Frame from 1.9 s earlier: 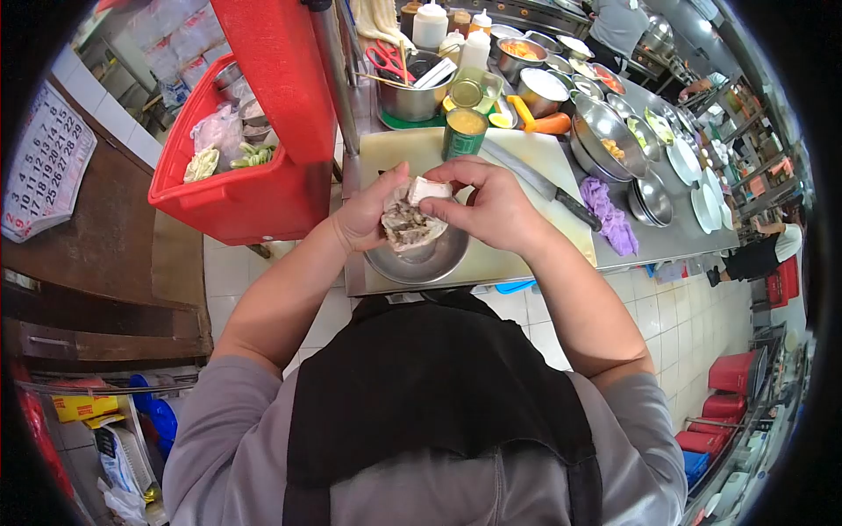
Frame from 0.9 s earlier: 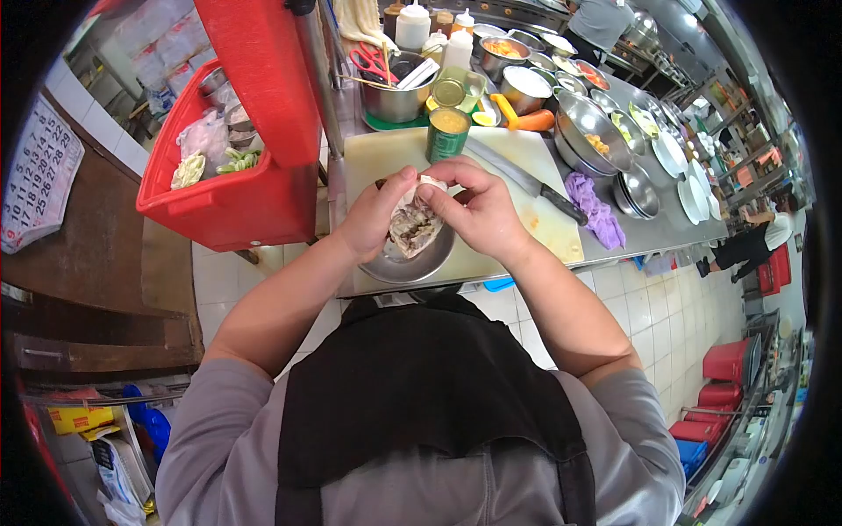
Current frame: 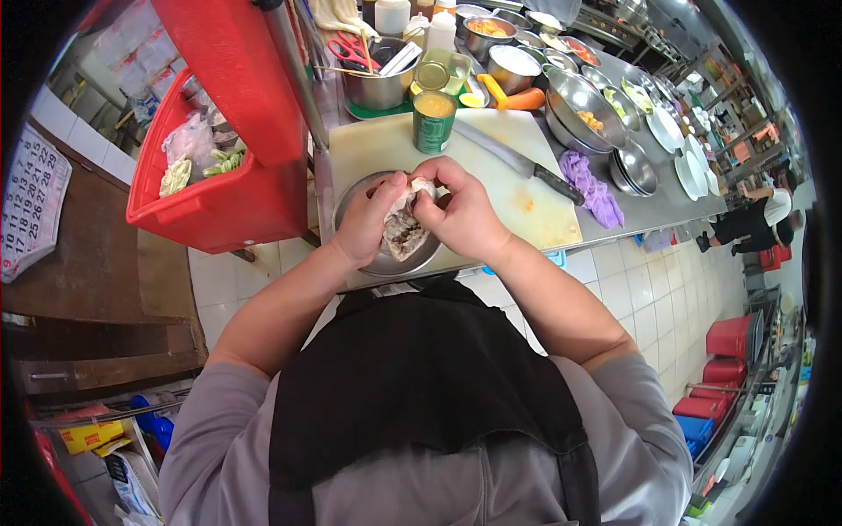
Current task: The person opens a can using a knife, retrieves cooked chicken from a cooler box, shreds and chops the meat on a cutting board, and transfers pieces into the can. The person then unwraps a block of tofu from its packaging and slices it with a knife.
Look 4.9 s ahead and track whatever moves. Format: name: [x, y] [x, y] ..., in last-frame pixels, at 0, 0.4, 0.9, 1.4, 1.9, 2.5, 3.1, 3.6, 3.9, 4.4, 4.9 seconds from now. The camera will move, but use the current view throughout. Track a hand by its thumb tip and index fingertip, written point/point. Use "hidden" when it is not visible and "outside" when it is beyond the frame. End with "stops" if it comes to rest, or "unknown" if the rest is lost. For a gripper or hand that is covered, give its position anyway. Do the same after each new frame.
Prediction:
cooked chicken portion with wing: [405, 224] [404, 201] [407, 211] [416, 210] [415, 207] [425, 210] [433, 202] [442, 194] [446, 193] [442, 192] [438, 184]
left hand: [394, 176]/[415, 184] [381, 155]/[417, 168] [388, 162]/[415, 172] [417, 156]/[440, 186] [420, 152]/[446, 184] [435, 159]/[452, 194] [444, 151]/[459, 186] [448, 147]/[455, 180] [458, 146]/[463, 174] [447, 144]/[457, 171] [446, 136]/[456, 168]
right hand: [419, 196]/[416, 180] [427, 176]/[430, 166] [419, 189]/[425, 179] [441, 191]/[435, 169] [437, 187]/[444, 170] [451, 193]/[447, 184] [463, 185]/[464, 173] [461, 180]/[465, 179] [461, 189]/[466, 179] [460, 190]/[460, 181] [477, 190]/[471, 180]

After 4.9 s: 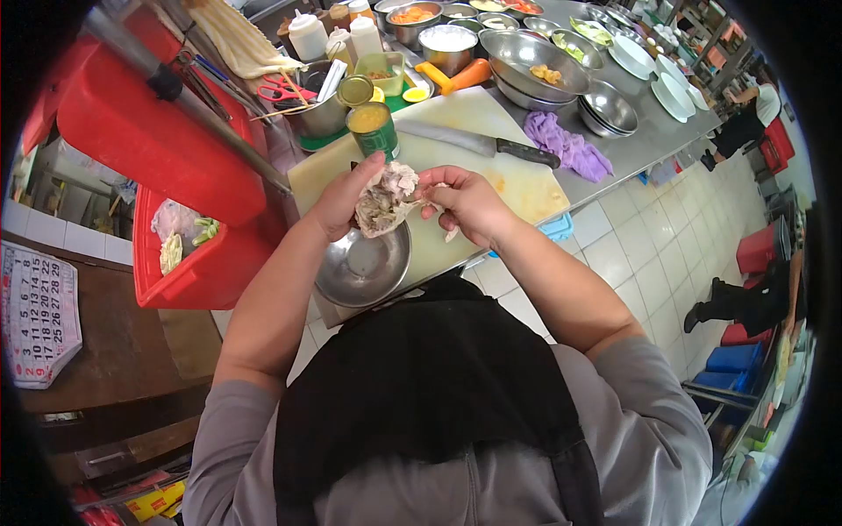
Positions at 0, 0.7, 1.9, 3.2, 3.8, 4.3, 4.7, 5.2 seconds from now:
cooked chicken portion with wing: [385, 200] [377, 198] [320, 216] [337, 233] [348, 253] [354, 238] [357, 240] [346, 235]
left hand: [376, 152]/[401, 177] [367, 151]/[387, 161] [294, 175]/[327, 180] [313, 186]/[351, 200] [349, 202]/[375, 220] [350, 190]/[380, 216] [353, 194]/[380, 220] [345, 217]/[350, 210]
right hand: [426, 193]/[419, 184] [436, 197]/[422, 173] [385, 221]/[379, 218] [350, 213]/[349, 198] [364, 221]/[358, 209] [377, 210]/[375, 205] [375, 221]/[379, 217] [430, 213]/[422, 200]

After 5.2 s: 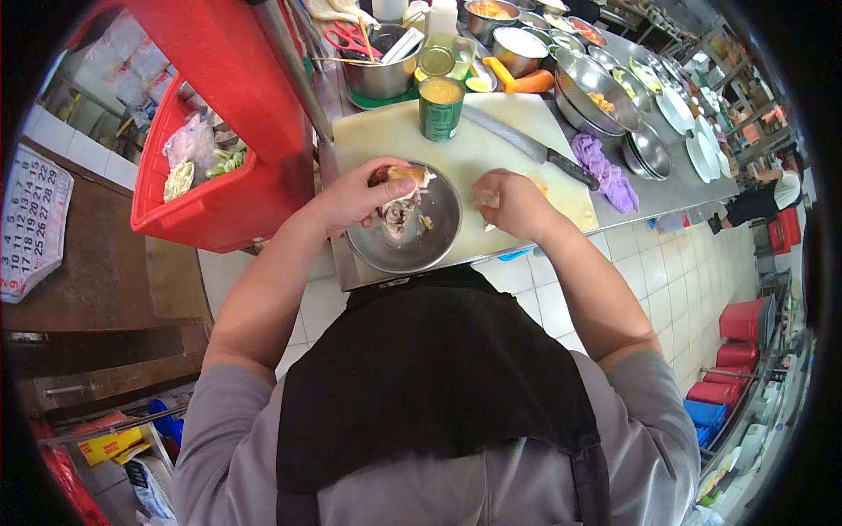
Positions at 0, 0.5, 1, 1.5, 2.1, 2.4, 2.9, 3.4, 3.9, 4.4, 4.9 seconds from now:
left hand: [411, 178]/[408, 174] [400, 176]/[402, 171] [409, 172]/[401, 174] [405, 178]/[405, 177] [393, 178]/[399, 178] [394, 169]/[396, 173] [404, 168]/[405, 183] [388, 173]/[394, 187] [422, 208]/[419, 178] [415, 199]/[411, 166] [412, 208]/[406, 171]
right hand: [482, 199]/[477, 184] [412, 200]/[407, 176] [408, 200]/[410, 195] [417, 185]/[417, 187] [418, 177]/[418, 178] [413, 178]/[414, 180] [421, 176]/[418, 178] [414, 186]/[414, 163] [423, 198]/[416, 184] [420, 192]/[414, 171] [414, 192]/[418, 172]

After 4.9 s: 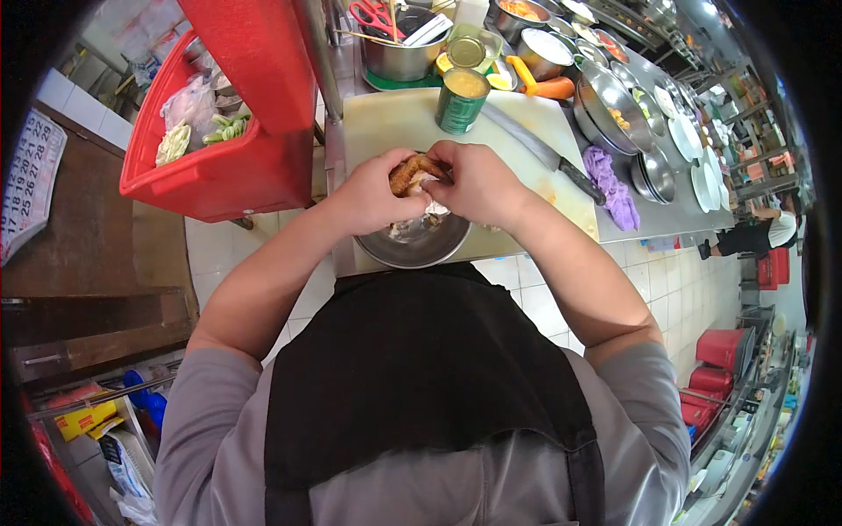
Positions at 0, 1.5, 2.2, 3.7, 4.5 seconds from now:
cooked chicken portion with wing: [418, 185] [424, 191] [426, 203] [148, 118] [255, 24]
small steel bowl: [412, 217] [412, 217] [412, 217] [145, 116] [253, 23]
white boneless chicken meat: hidden [476, 181] [504, 174] [493, 206] [492, 202]
left hand: [426, 203]/[422, 162] [426, 204]/[434, 180] [418, 208]/[420, 179] [126, 146]/[131, 139] [214, 21]/[223, 31]
right hand: [430, 185]/[434, 165] [484, 181]/[471, 172] [511, 188]/[503, 166] [475, 193]/[473, 198] [429, 266]/[432, 265]

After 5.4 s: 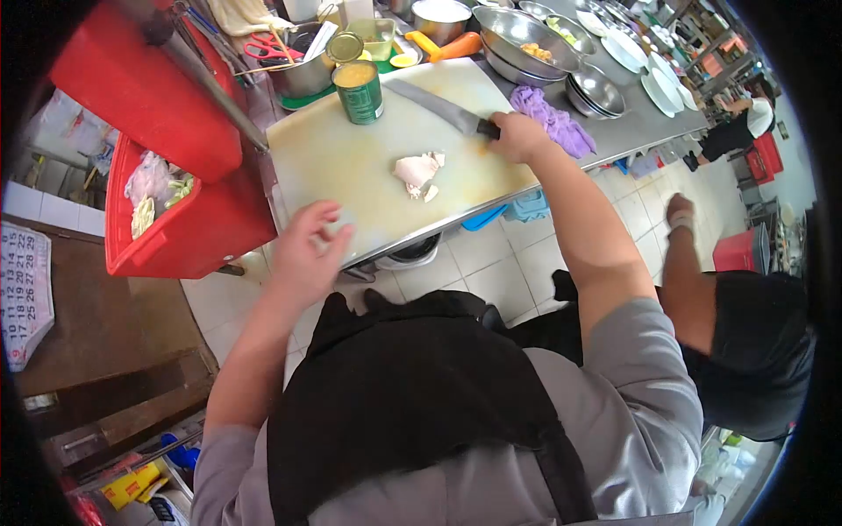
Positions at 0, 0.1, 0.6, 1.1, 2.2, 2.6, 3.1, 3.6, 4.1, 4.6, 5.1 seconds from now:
black-handled chef's knife: [460, 117] [463, 123] [517, 205] [510, 202] [450, 184] [480, 168] [475, 171] [475, 175] [457, 178] [450, 175] [449, 173]
left hand: [346, 232]/[335, 207] [396, 208]/[377, 177] [419, 179]/[416, 158] [416, 179]/[406, 163] [417, 184]/[408, 170] [425, 172]/[419, 159] [430, 169]/[427, 160] [430, 168]/[425, 162] [422, 175]/[417, 163] [417, 179]/[409, 168] [412, 179]/[404, 171]
right hand: [497, 144]/[495, 124] [498, 154]/[501, 137] [531, 258]/[535, 242] [535, 234]/[525, 199] [495, 223]/[471, 183] [526, 208]/[519, 187] [543, 204]/[535, 196] [535, 207]/[532, 202] [512, 212]/[509, 209] [511, 203]/[508, 202] [516, 202]/[511, 197]

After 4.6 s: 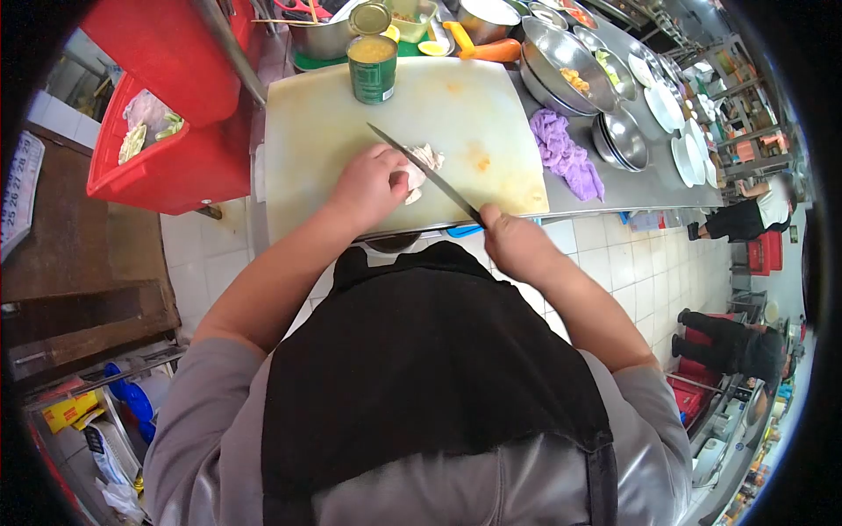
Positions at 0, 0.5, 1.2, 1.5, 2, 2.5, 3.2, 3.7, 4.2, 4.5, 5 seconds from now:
black-handled chef's knife: [441, 183] [439, 181] [450, 204] [432, 196] [507, 187] [486, 204] [456, 190] [442, 185] [436, 186] [456, 204] [455, 205]
left hand: [404, 178]/[399, 163] [399, 176]/[393, 166] [390, 179]/[386, 174] [388, 184]/[385, 175] [430, 202]/[454, 162] [441, 181]/[412, 132] [417, 173]/[413, 148] [414, 176]/[409, 157] [405, 178]/[399, 159] [400, 178]/[394, 161] [391, 178]/[383, 167]
right hand: [496, 229]/[494, 227] [501, 231]/[498, 224] [513, 254]/[510, 243] [478, 241]/[479, 230] [526, 238]/[535, 229] [509, 255]/[516, 249] [500, 243]/[499, 237] [487, 239]/[485, 234] [483, 238]/[483, 231] [507, 257]/[509, 249] [506, 256]/[510, 247]

